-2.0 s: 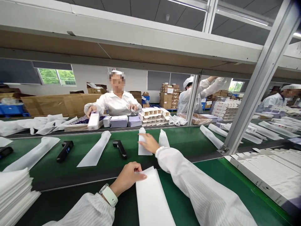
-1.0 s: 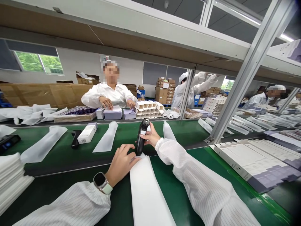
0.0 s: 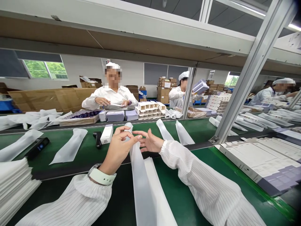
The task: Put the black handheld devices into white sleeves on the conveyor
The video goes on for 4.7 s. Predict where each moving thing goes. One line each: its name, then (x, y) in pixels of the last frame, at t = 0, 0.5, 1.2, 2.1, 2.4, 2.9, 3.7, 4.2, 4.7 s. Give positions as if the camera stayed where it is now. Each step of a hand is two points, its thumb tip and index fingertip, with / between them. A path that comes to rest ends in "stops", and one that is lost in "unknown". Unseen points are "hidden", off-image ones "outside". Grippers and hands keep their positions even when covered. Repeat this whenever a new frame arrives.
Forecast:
black handheld device: (98, 139) (98, 139) (112, 132) (145, 133) (138, 143) hidden hidden hidden hidden
black handheld device: (38, 148) (38, 148) (38, 148) (38, 148) (38, 148) (38, 148) (38, 148) (38, 148) (134, 129)
white sleeve: (142, 182) (154, 130) (215, 124) stops
white sleeve: hidden (149, 189) (149, 189) (150, 195) (149, 194) (142, 189) (144, 131) (190, 132) (190, 132)
left hand: (141, 135)/(135, 143) (143, 161)/(140, 157) (144, 165)/(146, 159) (144, 162)/(141, 165) (144, 159)/(138, 163) (144, 145)/(139, 153) (144, 153)/(141, 151) (143, 169)/(140, 165) (143, 160)/(141, 160)
right hand: (146, 133)/(132, 140) (156, 119)/(156, 118) (113, 146)/(117, 140) (147, 133)/(151, 121) (140, 134)/(142, 130) (142, 131)/(139, 149) (151, 119)/(149, 120) (120, 143)/(119, 135) (135, 131)/(139, 126)

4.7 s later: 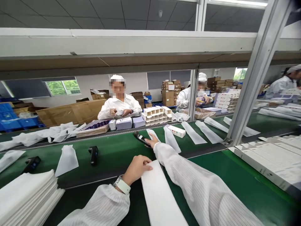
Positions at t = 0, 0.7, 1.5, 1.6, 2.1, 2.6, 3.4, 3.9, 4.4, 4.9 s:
black handheld device: (142, 139) (171, 154) hidden hidden hidden hidden hidden hidden hidden hidden
black handheld device: (94, 154) (94, 154) (94, 154) (94, 154) (94, 154) (94, 154) (167, 128) (171, 138) (164, 143) (160, 153)
white sleeve: (161, 195) (164, 206) (148, 191) (159, 193) (160, 136) (219, 133) stops
white sleeve: hidden hidden hidden hidden (163, 201) (163, 201) (163, 201) (163, 201) (164, 201) (169, 196)
thin stack of white sleeves: (162, 197) (162, 197) (162, 197) (162, 197) (162, 197) (162, 197) (169, 208) (165, 210) stops
left hand: (154, 167)/(152, 167) (154, 166)/(153, 168) (152, 145)/(146, 155) (152, 145)/(145, 154) (149, 148)/(146, 143) (157, 166)/(153, 166) (164, 188)/(165, 181) (155, 169)/(152, 174) (158, 170)/(155, 174) (156, 157)/(151, 161)
right hand: (144, 138)/(146, 133) (158, 140)/(163, 128) (155, 143)/(150, 154) (154, 146)/(150, 156) (159, 131)/(160, 125) (147, 141)/(148, 132) (165, 131)/(169, 124) (166, 139)/(169, 130) (157, 138)/(162, 128) (152, 139)/(151, 141)

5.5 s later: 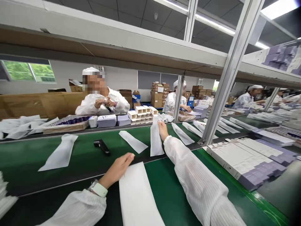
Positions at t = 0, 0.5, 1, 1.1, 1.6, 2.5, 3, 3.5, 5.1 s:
black handheld device: (102, 147) (102, 147) (102, 147) (102, 147) (124, 139) (141, 141) (135, 147) hidden hidden
black handheld device: hidden hidden hidden hidden (26, 157) (26, 157) (26, 157) (26, 157) (93, 144)
white sleeve: (156, 138) (161, 143) stops
white sleeve: (138, 196) (137, 196) (136, 190) (134, 187) (136, 191) (139, 201) (140, 192) (136, 174) (184, 134)
thin stack of white sleeves: (139, 198) (138, 197) (136, 192) (134, 191) (139, 204) stops
left hand: (134, 154)/(137, 157) (133, 166)/(135, 167) (132, 165)/(132, 165) (130, 165)/(130, 166) (133, 168)/(128, 166) (132, 164)/(129, 165) (136, 158)/(127, 162) (131, 138)/(128, 139) unknown

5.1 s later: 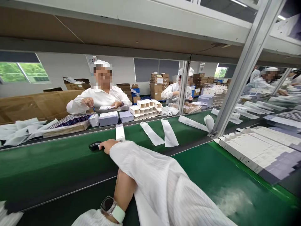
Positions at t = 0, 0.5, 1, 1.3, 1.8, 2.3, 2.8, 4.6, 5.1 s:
black handheld device: (96, 146) (155, 133) (145, 146) (145, 145) (140, 150) hidden hidden hidden hidden
white sleeve: (146, 210) (155, 203) (153, 202) (155, 203) (161, 191) (152, 185) (171, 129) (264, 143) (264, 143)
right hand: (102, 153)/(100, 148) (151, 137)/(157, 122) (142, 148)/(147, 126) (142, 142)/(145, 126) (138, 148)/(137, 142) (146, 161)/(132, 157) (170, 125)/(175, 122) unknown

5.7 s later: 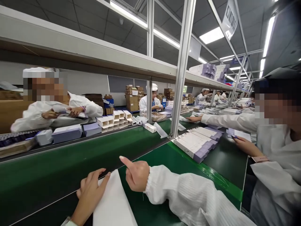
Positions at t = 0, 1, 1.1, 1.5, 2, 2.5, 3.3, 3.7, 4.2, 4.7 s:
white sleeve: (113, 204) (116, 189) (115, 189) (115, 187) (112, 194) stops
right hand: (127, 174)/(121, 157) (108, 174)/(108, 171) (106, 176)/(108, 172) (108, 175)/(107, 171) (130, 148)/(126, 139) (134, 153)/(132, 157) (141, 157)/(134, 157) (141, 162)/(133, 158) (139, 162)/(133, 158) (143, 158)/(139, 157)

